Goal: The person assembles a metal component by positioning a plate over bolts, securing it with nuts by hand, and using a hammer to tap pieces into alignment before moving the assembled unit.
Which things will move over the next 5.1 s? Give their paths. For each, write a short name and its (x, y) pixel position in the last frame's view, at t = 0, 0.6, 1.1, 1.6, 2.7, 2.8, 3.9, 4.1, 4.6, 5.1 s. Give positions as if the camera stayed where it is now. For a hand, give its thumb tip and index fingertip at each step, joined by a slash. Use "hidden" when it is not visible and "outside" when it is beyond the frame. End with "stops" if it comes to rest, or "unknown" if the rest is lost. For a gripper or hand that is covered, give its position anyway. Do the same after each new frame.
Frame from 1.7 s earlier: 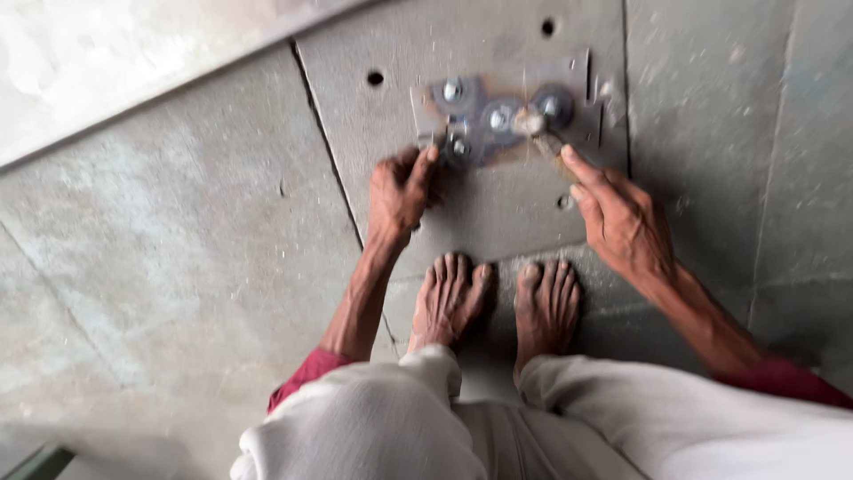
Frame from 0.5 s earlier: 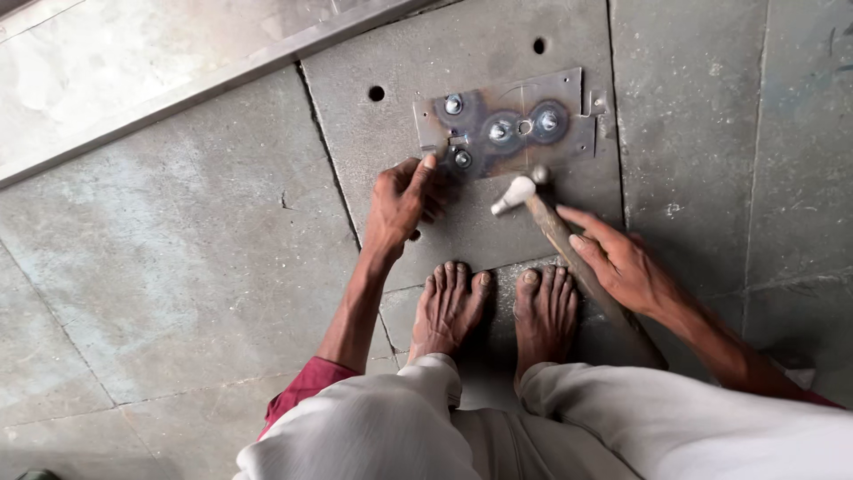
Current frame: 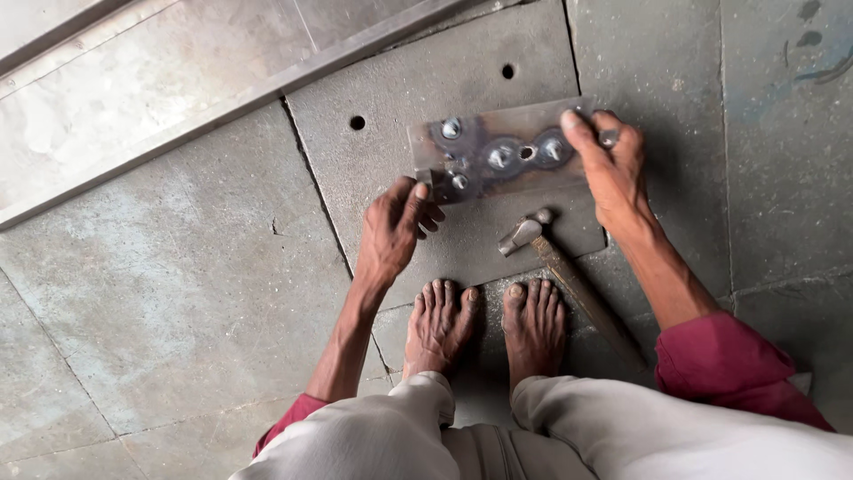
metal plate with welded bolts: (507, 152) (555, 187) (512, 178) (470, 152) (525, 176) (530, 176) (574, 213) (569, 228) (476, 141) (476, 141)
wooden-handled ball-peen hammer: (576, 287) (576, 287) (576, 287) (568, 281) (594, 307) stops
long steel door panel: (213, 60) (213, 60) (213, 60) (213, 60) (213, 60) (213, 60) (213, 60) (213, 60) (213, 60) outside
left hand: (420, 184)/(429, 200) (520, 226)/(527, 152) (464, 188)/(464, 139) (359, 174)/(361, 162) (422, 148)/(467, 139) (421, 148)/(463, 132) (529, 285)/(569, 182) (522, 288)/(562, 193) (251, 126)/(239, 100) (275, 126)/(253, 131)
right hand: (559, 120)/(568, 138) (637, 109)/(614, 142) (588, 109)/(597, 139) (530, 262)/(539, 224) (622, 136)/(611, 157) (627, 135)/(615, 158) (613, 155)/(581, 175) (599, 166)/(577, 185) unknown

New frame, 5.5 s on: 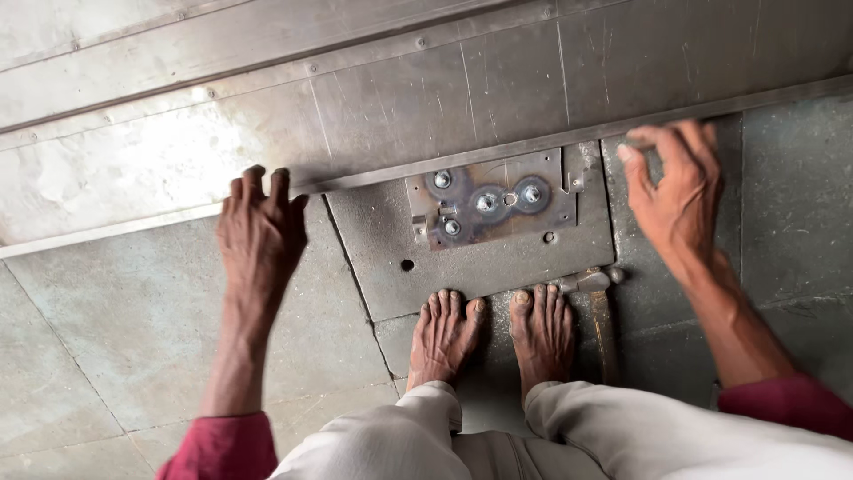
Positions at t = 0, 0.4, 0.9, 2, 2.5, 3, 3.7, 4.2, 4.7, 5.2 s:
metal plate with welded bolts: (494, 199) (484, 198) (453, 83) (513, 122) (476, 93) (458, 119) (450, 110) (547, 138) (577, 190) (563, 178)
long steel door panel: (426, 33) outside stops
left hand: (310, 193)/(289, 181) (393, 234)/(392, 243) (344, 108)/(344, 141) (523, 103)/(472, 108) (470, 63)/(432, 88) (391, 110)/(370, 95) (379, 141)/(362, 145) (475, 233)/(453, 136) (561, 289)/(582, 191) (559, 277)/(551, 188)
right hand: (616, 158)/(628, 151) (595, 185)/(595, 185) (549, 92)/(557, 63) (574, 91)/(569, 117) (529, 74)/(544, 58) (545, 106)/(550, 52) (535, 109)/(549, 91) (643, 55)/(637, 60) (621, 78)/(598, 106) (630, 92)/(609, 105)

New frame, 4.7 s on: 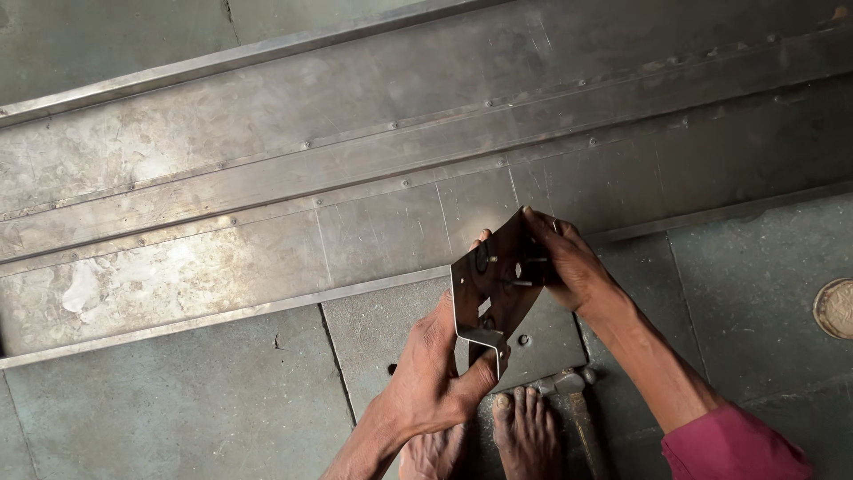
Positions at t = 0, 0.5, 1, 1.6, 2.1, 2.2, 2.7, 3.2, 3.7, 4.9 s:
metal plate with welded bolts: (500, 280) (493, 275) (485, 276) (410, 207) (408, 220) (412, 219) (416, 220) stops
left hand: (492, 356)/(493, 273) (491, 347)/(477, 276) (469, 343)/(445, 251) (361, 244)/(337, 206) (355, 248)/(342, 265) (352, 247)/(344, 261) stops
right hand: (529, 211)/(521, 231) (542, 221)/(533, 232) (528, 228)/(528, 228) (485, 197)/(490, 176) (484, 215)/(493, 211) (485, 214)/(493, 211) stops

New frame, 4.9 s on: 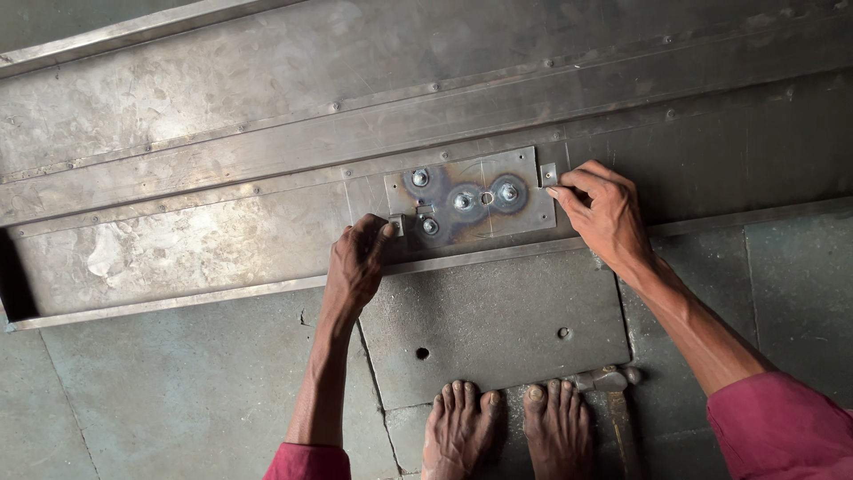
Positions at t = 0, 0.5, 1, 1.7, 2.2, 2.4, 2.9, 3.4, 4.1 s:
metal plate with welded bolts: (469, 199) (469, 200) (468, 200) (468, 201) (470, 202) (471, 206) (459, 206) (430, 194) (460, 210)
wooden-handled ball-peen hammer: (622, 435) (622, 435) (622, 435) (622, 435) (622, 435) (622, 435) outside outside outside
round dish of beige paste: outside outside outside outside outside outside outside outside (522, 326)
left hand: (391, 225)/(384, 234) (391, 226)/(384, 238) (391, 223)/(387, 238) (436, 226)/(419, 190) (453, 225)/(458, 180) (454, 227)/(461, 181) (445, 237)/(487, 187) (430, 239)/(460, 175) (449, 226)/(491, 188)
right hand: (551, 193)/(559, 188) (554, 194)/(559, 189) (554, 193)/(560, 189) (553, 196)/(559, 192) (551, 196)/(557, 194) (560, 205)/(566, 193) (602, 422)/(615, 417) (830, 310)/outside (520, 360)/(540, 289)

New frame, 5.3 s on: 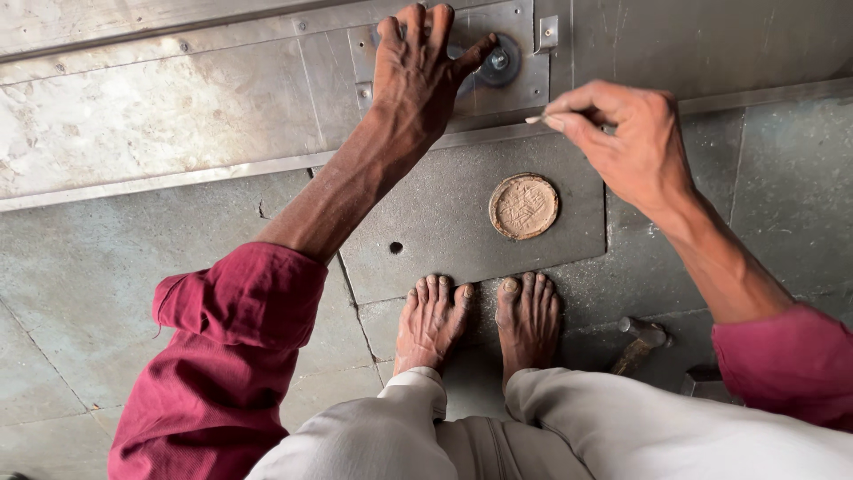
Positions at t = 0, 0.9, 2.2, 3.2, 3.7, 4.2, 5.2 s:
thin marking stick: (553, 117) (490, 74) (491, 61) (491, 58) (558, 163) (556, 210) (490, 64)
left hand: (439, 86)/(492, 33) (450, 126)/(495, 34) (453, 112)/(479, 40) (451, 109)/(478, 43) (453, 123)/(486, 44) (448, 129)/(487, 39) (450, 117)/(495, 35)
right hand: (559, 123)/(558, 115) (508, 68)/(516, 68) (499, 65)/(512, 57) (501, 64)/(513, 57) (560, 153)/(578, 160) (557, 212)/(564, 203) (512, 69)/(515, 65)

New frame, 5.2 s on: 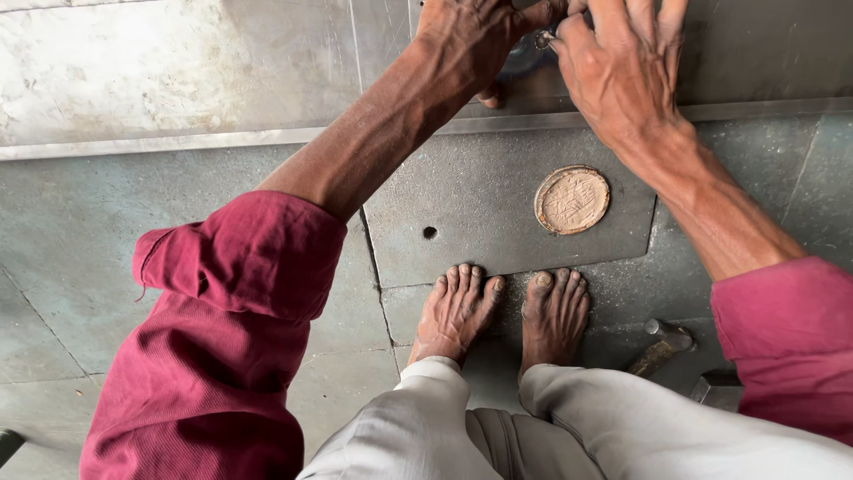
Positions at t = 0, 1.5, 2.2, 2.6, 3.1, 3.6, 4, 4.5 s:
metal plate with welded bolts: (513, 40) (523, 40) (523, 43) (519, 38) (512, 28) (495, 37) (497, 32) (497, 30)
thin marking stick: (550, 39) (558, 38) (555, 41) (631, 113) (592, 186) (615, 75) (597, 72) (597, 69)
left hand: (489, 95)/(552, 8) (493, 85)/(552, 16) (495, 78)/(544, 18) (498, 71)/(541, 15) (504, 62)/(542, 10) (512, 42)/(561, 15) (525, 34)/(546, 23) (527, 34)/(538, 29)
right hand: (574, 47)/(578, 43) (581, 46)/(582, 44) (581, 53)/(579, 50) (638, 115)/(651, 118) (598, 185)/(603, 177) (626, 68)/(628, 62) (608, 68)/(613, 73) (609, 62)/(618, 63)

